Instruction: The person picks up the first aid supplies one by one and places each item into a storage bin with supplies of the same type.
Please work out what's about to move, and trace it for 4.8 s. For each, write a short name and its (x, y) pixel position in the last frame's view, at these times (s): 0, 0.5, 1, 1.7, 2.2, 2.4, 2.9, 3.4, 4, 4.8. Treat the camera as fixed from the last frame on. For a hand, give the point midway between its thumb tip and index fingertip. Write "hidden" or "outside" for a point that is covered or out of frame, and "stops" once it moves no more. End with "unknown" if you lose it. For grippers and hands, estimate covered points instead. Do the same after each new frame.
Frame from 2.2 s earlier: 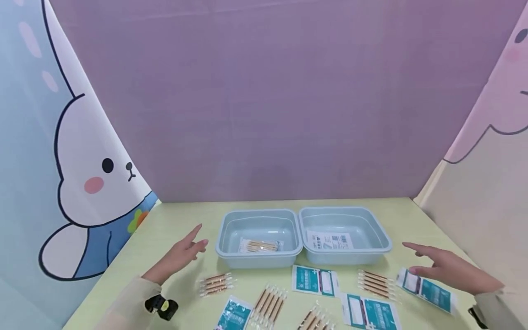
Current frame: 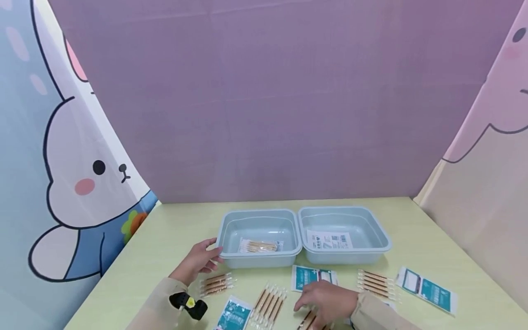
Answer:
clear pack of brown cotton swabs: (314, 323) (312, 320) (312, 323) (316, 326) (314, 314) (311, 304) (300, 280) (290, 259) (277, 243) (261, 235)
right hand: (301, 322) (304, 324) (307, 326) (312, 322) (306, 306) (304, 295) (297, 271) (289, 250) (280, 234) (263, 225)

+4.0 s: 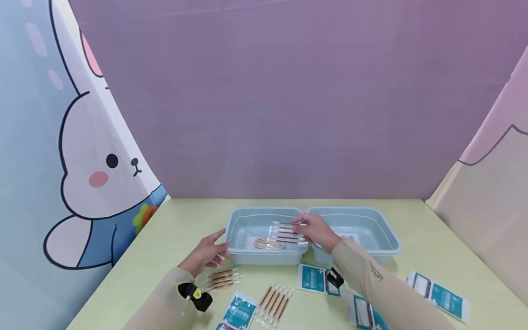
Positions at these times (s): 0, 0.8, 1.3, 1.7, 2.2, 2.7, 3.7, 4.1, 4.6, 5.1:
clear pack of brown cotton swabs: (288, 234) (272, 226) (266, 223) (262, 221) (263, 220) (264, 225) (273, 237) stops
right hand: (290, 226) (272, 217) (266, 215) (263, 212) (262, 211) (265, 217) (280, 226) (274, 245) (260, 280) (263, 295)

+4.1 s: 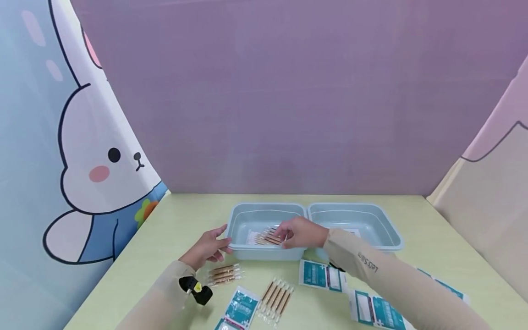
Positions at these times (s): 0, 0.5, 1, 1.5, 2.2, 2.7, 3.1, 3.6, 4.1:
clear pack of brown cotton swabs: (275, 299) (275, 299) (275, 299) (273, 304) (275, 305) (276, 305) (282, 306) (276, 293) (277, 282)
right hand: (276, 245) (261, 280) (263, 295) (267, 299) (274, 305) (275, 304) (276, 306) (268, 293) (266, 282)

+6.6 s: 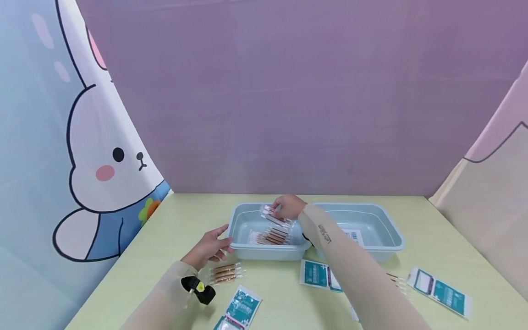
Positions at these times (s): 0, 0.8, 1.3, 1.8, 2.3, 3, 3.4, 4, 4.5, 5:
clear pack of brown cotton swabs: hidden (277, 215) (282, 230) stops
clear pack of brown cotton swabs: (225, 273) (225, 273) (225, 273) (225, 273) (225, 273) (228, 270) (234, 270) (242, 278) (246, 272) (258, 270)

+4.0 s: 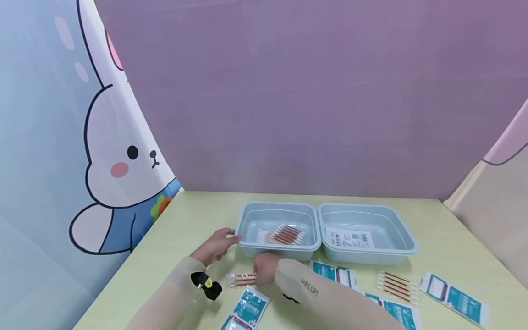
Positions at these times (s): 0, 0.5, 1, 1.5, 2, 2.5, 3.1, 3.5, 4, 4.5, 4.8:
clear pack of brown cotton swabs: (246, 280) (250, 274) (261, 274) (270, 256) (276, 237) (278, 230) (271, 218) (268, 209) (268, 209) (272, 217) (274, 219)
right hand: (258, 284) (259, 281) (266, 271) (279, 253) (285, 235) (286, 227) (278, 214) (275, 207) (277, 208) (278, 213) (279, 214)

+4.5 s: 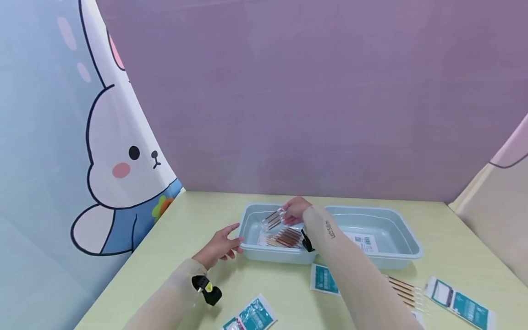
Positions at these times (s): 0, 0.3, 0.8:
clear pack of brown cotton swabs: (275, 218) (277, 220) (285, 234)

